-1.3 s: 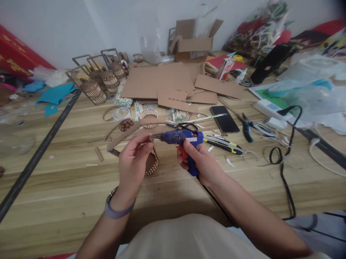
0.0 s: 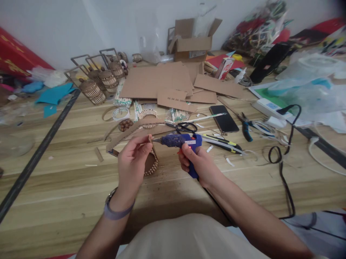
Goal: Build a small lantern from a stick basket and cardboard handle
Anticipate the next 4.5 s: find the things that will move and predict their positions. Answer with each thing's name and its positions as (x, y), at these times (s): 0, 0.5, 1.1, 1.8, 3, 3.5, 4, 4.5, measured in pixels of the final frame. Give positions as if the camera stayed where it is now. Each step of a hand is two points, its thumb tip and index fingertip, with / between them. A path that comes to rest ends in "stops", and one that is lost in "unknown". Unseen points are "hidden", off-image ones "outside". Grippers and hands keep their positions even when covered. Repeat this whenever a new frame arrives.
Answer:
blue hot glue gun: (184, 144) (184, 146) (187, 146) (186, 145) (185, 146) (186, 143) (189, 151) (165, 157)
right hand: (181, 142)/(184, 156) (181, 144)/(182, 158) (185, 146)/(181, 158) (183, 145)/(180, 157) (182, 146)/(181, 159) (182, 142)/(180, 153) (191, 174)/(185, 158) (189, 131)/(184, 124)

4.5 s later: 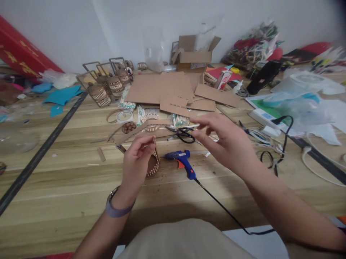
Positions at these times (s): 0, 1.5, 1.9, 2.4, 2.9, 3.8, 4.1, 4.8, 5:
left hand: (155, 143)/(154, 138) (155, 145)/(155, 140) (155, 145)/(153, 141) (156, 143)/(153, 142) (142, 160)/(144, 154) (123, 149)/(135, 153) (149, 141)/(151, 136) (161, 137)/(162, 142) (161, 137)/(163, 141)
right hand: (190, 134)/(186, 127) (158, 145)/(155, 142) (157, 145)/(156, 144) (158, 145)/(155, 145) (160, 144)/(157, 143) (158, 143)/(154, 138) (157, 144)/(153, 144) (157, 143)/(157, 150) (158, 143)/(157, 150)

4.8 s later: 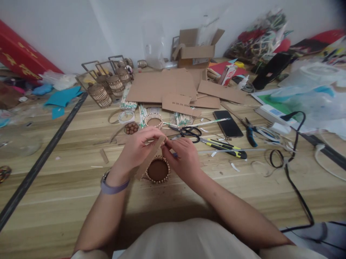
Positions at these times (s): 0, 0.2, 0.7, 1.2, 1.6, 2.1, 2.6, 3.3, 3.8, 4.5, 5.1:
left hand: (166, 139)/(167, 143) (166, 139)/(168, 143) (166, 138)/(167, 143) (164, 138)/(167, 143) (163, 138)/(166, 143) (164, 139)/(166, 144) (162, 139)/(164, 143) (166, 139)/(166, 145) (166, 142)/(165, 146) (135, 165)/(137, 161) (134, 158)/(138, 155)
right hand: (162, 144)/(162, 151) (162, 145)/(162, 151) (161, 144)/(164, 152) (162, 144)/(164, 152) (161, 145)/(164, 152) (162, 145)/(164, 153) (162, 145)/(164, 154) (163, 146)/(164, 153) (160, 150)/(162, 153) (166, 147)/(161, 145) (166, 153)/(162, 151)

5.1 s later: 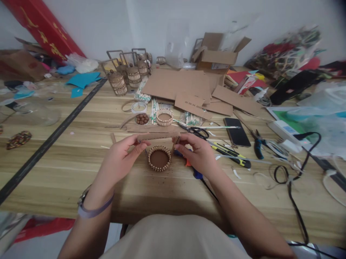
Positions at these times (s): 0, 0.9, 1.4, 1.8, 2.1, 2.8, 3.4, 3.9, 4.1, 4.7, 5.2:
stick basket with cardboard handle: (159, 157) (157, 157) (159, 157) (159, 157) (159, 157) (159, 162) (158, 166) (156, 168) (155, 169) (157, 170) (158, 171)
round stick basket tier: (164, 117) (164, 117) (164, 117) (164, 117) (156, 127) (156, 145) (158, 153) (157, 154) (157, 156) stops
left hand: (146, 143)/(149, 142) (139, 135)/(145, 140) (137, 136)/(138, 140) (136, 146)/(138, 150) (136, 136)/(136, 137) (155, 133)/(156, 133) (160, 138)/(161, 143) (150, 149)/(160, 135) (150, 175)/(157, 135) (146, 161)/(157, 143) (160, 184)/(151, 141)
right hand: (175, 145)/(171, 142) (176, 143)/(171, 146) (181, 125)/(176, 126) (170, 121)/(169, 121) (166, 128)/(164, 130) (176, 159)/(171, 133) (173, 158)/(169, 151) (161, 167)/(163, 158) (161, 166)/(165, 164) (162, 168)/(165, 167) (161, 171)/(165, 169)

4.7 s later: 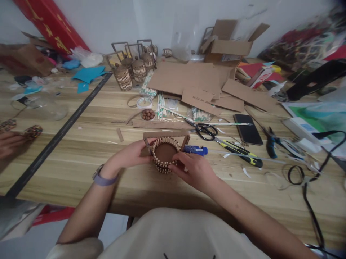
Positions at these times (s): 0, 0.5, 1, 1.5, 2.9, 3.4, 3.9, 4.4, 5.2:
stick basket with cardboard handle: (164, 166) (164, 168) (166, 166) (167, 166) (168, 169) (172, 172) (168, 174) (174, 173) (177, 169)
round stick basket tier: (165, 152) (165, 154) (167, 156) (168, 157) (168, 160) (173, 165) (169, 162) (168, 162) (171, 157)
left hand: (153, 157)/(164, 140) (167, 180)/(157, 137) (174, 175)/(153, 141) (176, 178)/(155, 141) (159, 166)/(156, 136) (186, 149)/(183, 140) (176, 137)/(178, 138) (177, 138)/(174, 140) (174, 140)/(173, 146)
right hand: (169, 165)/(173, 164) (169, 167)/(172, 166) (170, 169)/(174, 168) (170, 171)/(175, 172) (184, 173)/(179, 163) (198, 154)/(190, 150) (187, 152)/(183, 152) (170, 151)/(172, 153) (200, 163)/(204, 163)

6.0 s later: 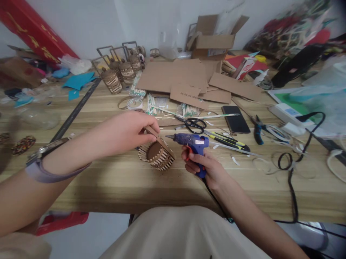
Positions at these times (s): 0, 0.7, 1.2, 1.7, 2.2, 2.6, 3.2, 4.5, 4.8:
blue hot glue gun: (194, 145) (186, 146) (185, 146) (185, 147) (191, 147) (199, 144) (187, 158) stops
round stick basket tier: (153, 150) (153, 150) (153, 150) (154, 150) (154, 150) (153, 151) (160, 155) (157, 150) (156, 154)
left hand: (154, 135)/(157, 137) (153, 135)/(159, 136) (152, 134)/(158, 135) (153, 135)/(159, 136) (152, 135)/(158, 136) (153, 137)/(158, 139) (164, 144)/(169, 149) (144, 136)/(150, 132) (148, 140)/(153, 134)
right hand: (188, 154)/(185, 151) (184, 152)/(181, 157) (185, 150)/(180, 158) (185, 149)/(182, 161) (185, 150)/(182, 158) (192, 146)/(188, 151) (178, 145)/(174, 145) (172, 147)/(173, 153) (176, 146)/(174, 149)

